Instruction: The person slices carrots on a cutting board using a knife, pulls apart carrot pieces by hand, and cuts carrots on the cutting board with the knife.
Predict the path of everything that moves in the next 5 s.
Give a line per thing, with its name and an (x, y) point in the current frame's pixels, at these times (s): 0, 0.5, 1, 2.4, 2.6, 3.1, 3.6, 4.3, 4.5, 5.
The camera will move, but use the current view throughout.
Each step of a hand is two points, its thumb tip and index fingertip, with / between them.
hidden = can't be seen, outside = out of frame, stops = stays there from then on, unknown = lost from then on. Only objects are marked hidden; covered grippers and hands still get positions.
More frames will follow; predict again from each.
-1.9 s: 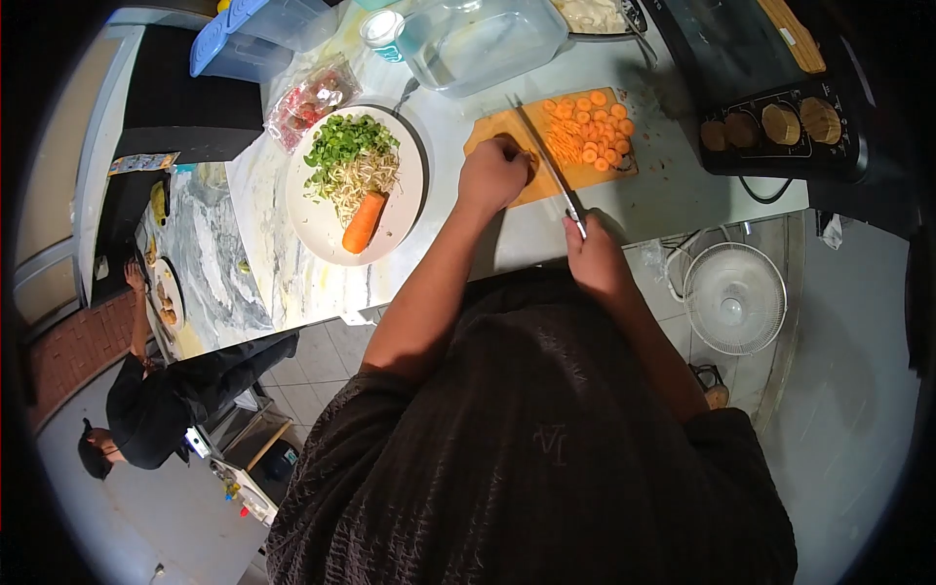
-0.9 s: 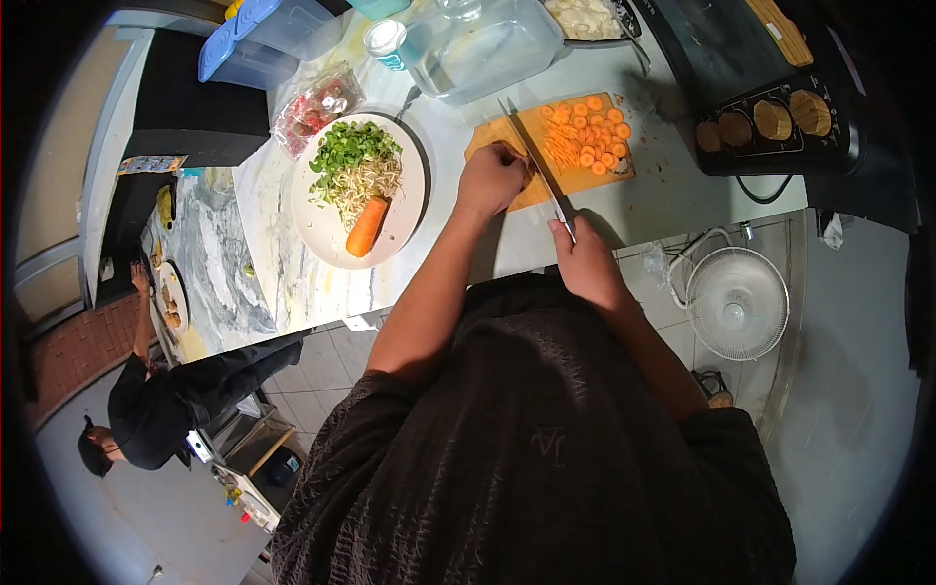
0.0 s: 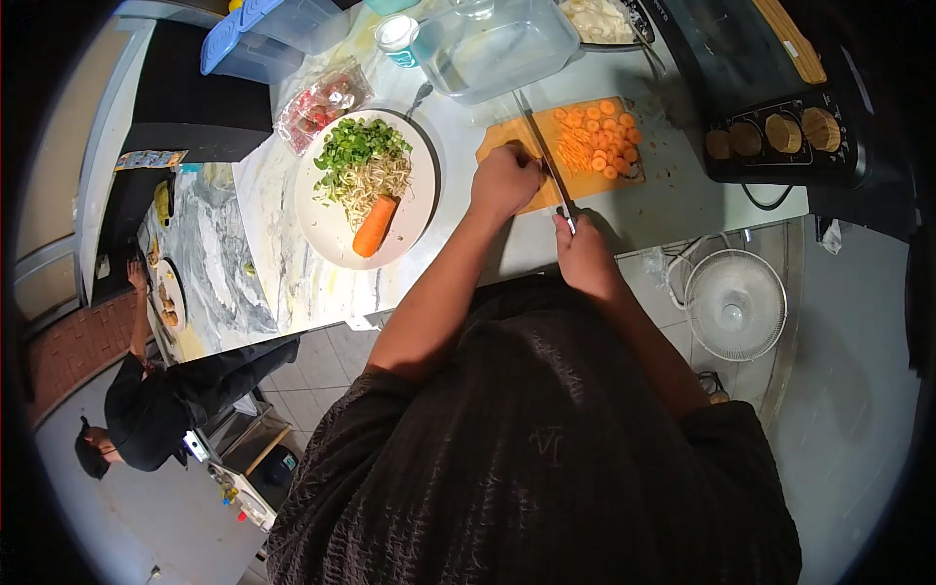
kitchen knife with dark handle: (548, 162) (569, 170) (573, 170) (566, 168) (560, 167) (574, 177) (601, 175) (596, 194) (599, 192) (611, 175)
left hand: (536, 166)/(527, 171) (539, 165)/(528, 172) (538, 164)/(533, 175) (539, 164)/(531, 173) (538, 164)/(530, 173) (540, 164)/(532, 173) (547, 160)/(546, 173) (546, 164)/(556, 154) (541, 159)/(553, 144) (513, 135)/(512, 134)
right hand: (555, 217)/(571, 229) (576, 224)/(586, 235) (576, 222)/(585, 232) (566, 221)/(578, 235) (563, 223)/(577, 235) (578, 227)/(593, 238) (609, 216)/(622, 223) (606, 227)/(625, 226) (607, 228)/(626, 225) (618, 223)/(628, 236)

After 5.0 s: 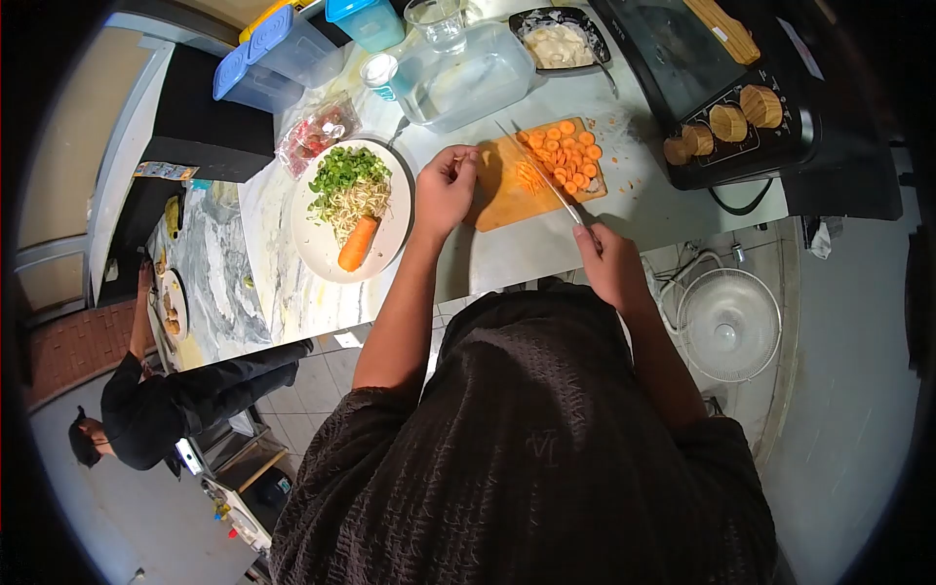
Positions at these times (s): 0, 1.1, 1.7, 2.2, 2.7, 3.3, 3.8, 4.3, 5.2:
kitchen knife with dark handle: (548, 180) (597, 136) stops
bunch of thin carrot strips: (529, 175) (536, 168) (539, 167) (538, 168) (521, 178) (516, 164) (516, 155) (487, 107) (455, 96)
left hand: (474, 157)/(476, 157) (518, 177)/(526, 146) (524, 183)/(537, 153) (522, 185)/(540, 152) (508, 186)/(515, 165) (507, 171)/(509, 159) (506, 159)/(504, 149) (477, 116)/(477, 108) (433, 90)/(433, 80)
right hand: (576, 232)/(589, 246) (617, 187)/(631, 173) (550, 186)/(560, 152) (548, 185)/(557, 153) (528, 198)/(534, 170) (529, 171)/(533, 167) (529, 159)/(532, 154) (501, 106)/(503, 100) (470, 72)/(467, 65)

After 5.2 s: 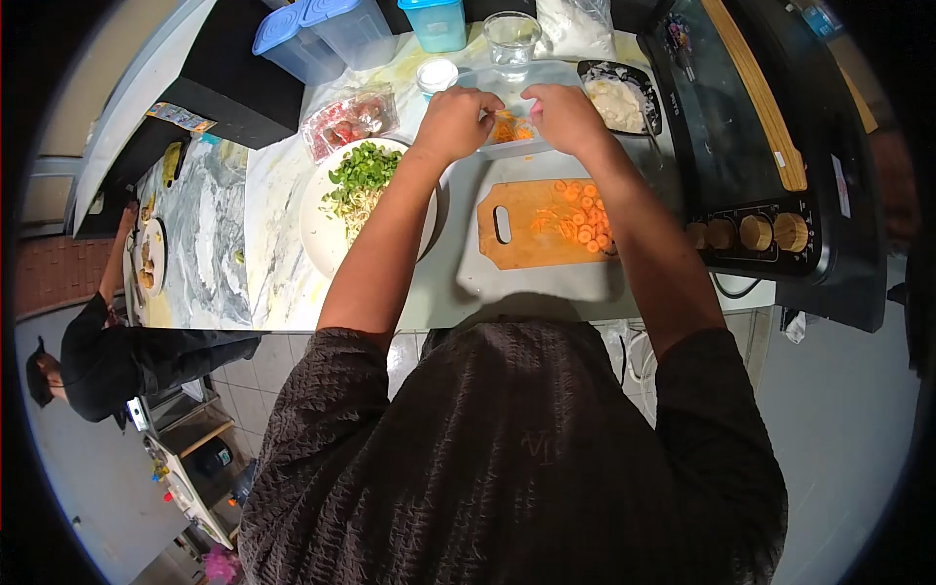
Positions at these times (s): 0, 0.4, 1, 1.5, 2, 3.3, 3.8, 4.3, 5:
left hand: (491, 116)/(494, 106) (522, 181)/(521, 174) (540, 224)/(549, 198) (539, 227)/(539, 204) (527, 223)/(538, 200) (542, 225)/(543, 212) (532, 228)/(537, 212) (522, 226)/(529, 212) (553, 237)/(555, 218)
right hand: (532, 109)/(529, 100) (578, 194)/(580, 183) (572, 232)/(577, 208) (568, 229)/(573, 214) (555, 228)/(562, 213) (568, 229)/(572, 223) (575, 242)/(574, 228) (577, 224)/(572, 217) (588, 246)/(590, 230)

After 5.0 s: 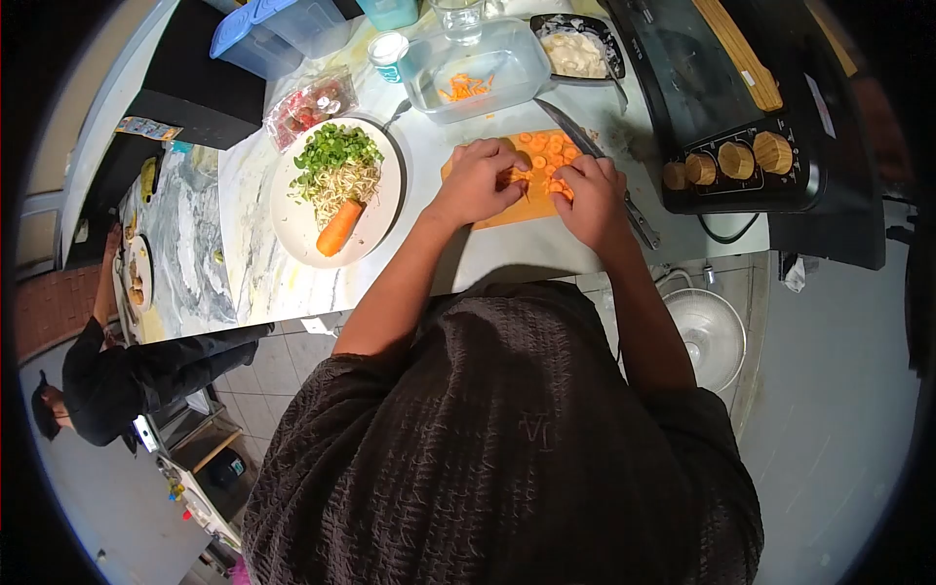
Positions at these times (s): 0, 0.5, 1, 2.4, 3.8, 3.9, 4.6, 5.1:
small bunch of thin carrot strips: (528, 178) (548, 183) (547, 185) (513, 175) (512, 179) (512, 178) (489, 109) (465, 88)
left hand: (521, 190)/(521, 170) (543, 197)/(540, 181) (531, 191)/(528, 181) (490, 178)/(495, 172) (504, 186)/(502, 177) (503, 186)/(499, 178) (475, 119)/(472, 110) (450, 75)/(448, 70)
right hand: (561, 195)/(560, 178) (567, 198)/(565, 184) (558, 195)/(557, 182) (533, 181)/(537, 176) (519, 181)/(522, 174) (519, 181)/(522, 173) (500, 111)/(502, 103) (478, 59)/(477, 59)

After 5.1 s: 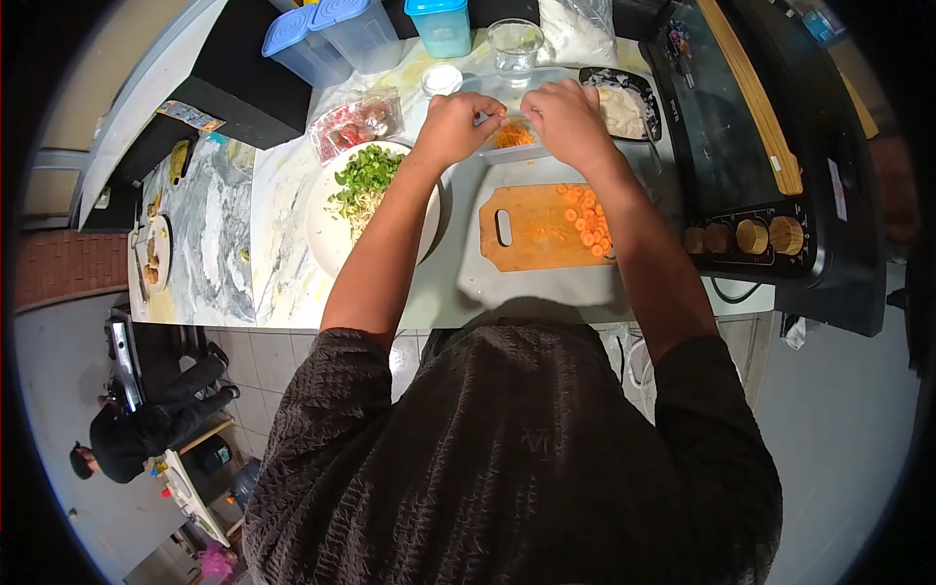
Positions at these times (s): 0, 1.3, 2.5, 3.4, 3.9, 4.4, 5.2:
pinch of carrot scraps: (547, 233) (547, 233) (547, 228) (547, 161) hidden hidden hidden
left hand: (501, 121)/(500, 114) (528, 238)/(528, 218) (532, 230)/(529, 224) (518, 177)/(514, 175) (494, 109)/(493, 101) (515, 166)/(514, 162) (509, 212)/(505, 207)
right hand: (530, 110)/(529, 109) (556, 235)/(564, 229) (555, 228)/(555, 216) (554, 167)/(560, 162) (544, 118)/(548, 115) (549, 222)/(557, 216) (546, 232)/(556, 227)

